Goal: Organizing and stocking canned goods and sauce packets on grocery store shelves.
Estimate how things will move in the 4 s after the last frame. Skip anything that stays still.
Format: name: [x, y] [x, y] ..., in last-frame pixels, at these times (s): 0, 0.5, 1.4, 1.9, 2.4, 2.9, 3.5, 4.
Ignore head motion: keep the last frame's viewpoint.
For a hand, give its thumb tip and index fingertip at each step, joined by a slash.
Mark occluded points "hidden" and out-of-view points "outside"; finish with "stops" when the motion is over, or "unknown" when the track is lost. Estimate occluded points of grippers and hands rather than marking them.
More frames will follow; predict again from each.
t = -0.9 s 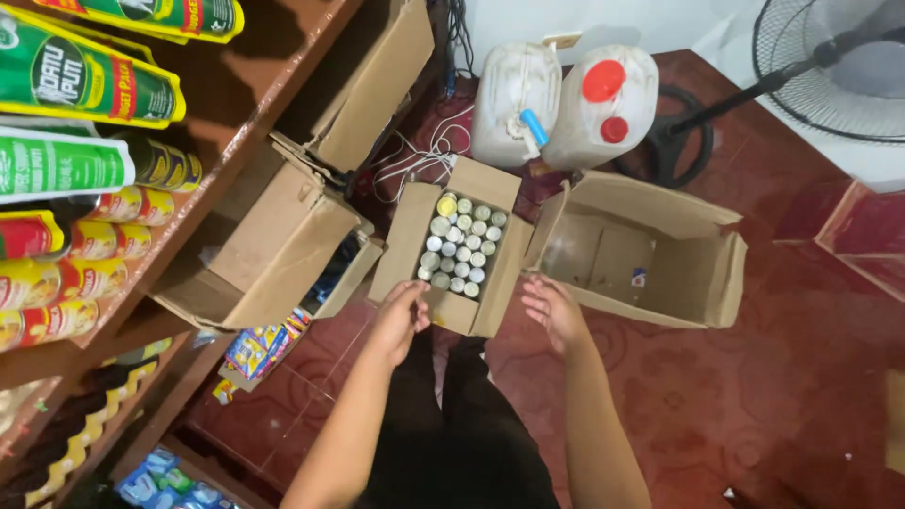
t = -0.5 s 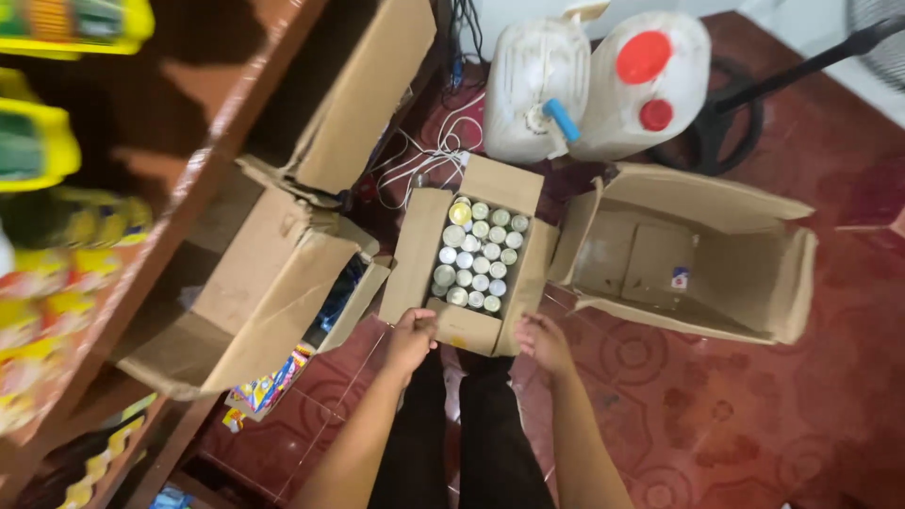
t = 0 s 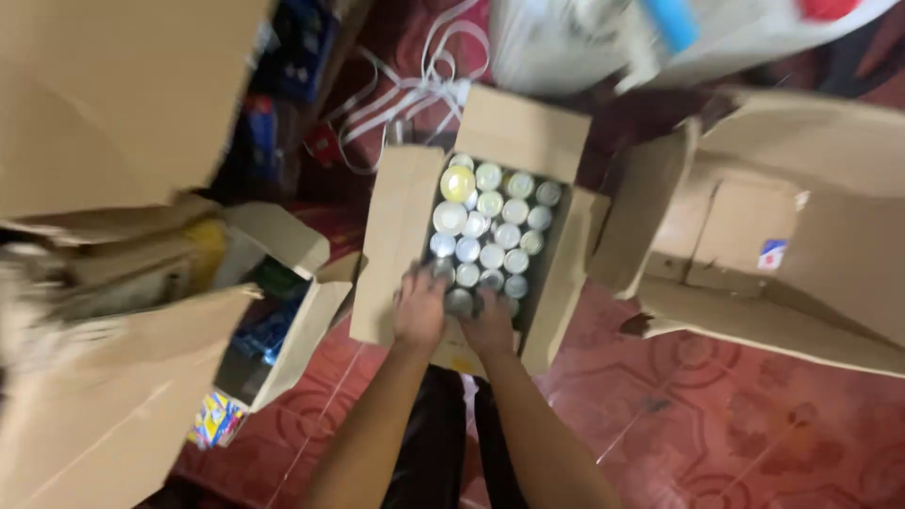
stack of small red and yellow cans: hidden [458, 263] [464, 268] [463, 276] [457, 267] [468, 275] [457, 276] [412, 267]
left hand: [437, 300]/[443, 274] [452, 275]/[450, 239] [450, 280]/[460, 251] [464, 304]/[460, 269] [467, 293]/[459, 258] [472, 301]/[474, 264] [454, 288]/[456, 259] [429, 283]/[422, 259]
right hand: [458, 307]/[477, 289] [461, 287]/[471, 266] [470, 279]/[472, 256] [483, 270]/[475, 260] [466, 281]/[469, 254] [494, 276]/[491, 255] [482, 270]/[471, 252] [459, 249]/[470, 230]

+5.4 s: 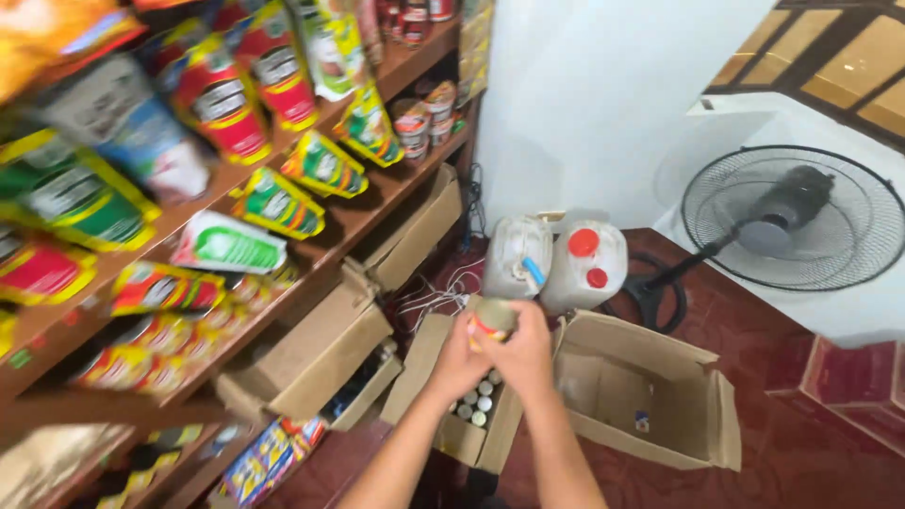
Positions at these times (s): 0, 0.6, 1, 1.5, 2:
stack of small red and yellow cans: [489, 322] [419, 339] [401, 336] [378, 327] [371, 332]
left hand: [501, 349]/[489, 314] [436, 380]/[427, 330] [393, 365]/[400, 316] [390, 349]/[377, 314] [382, 359]/[357, 317]
right hand: [477, 329]/[507, 305] [444, 324]/[432, 304] [420, 315]/[406, 302] [398, 307]/[388, 309] [384, 318]/[375, 322]

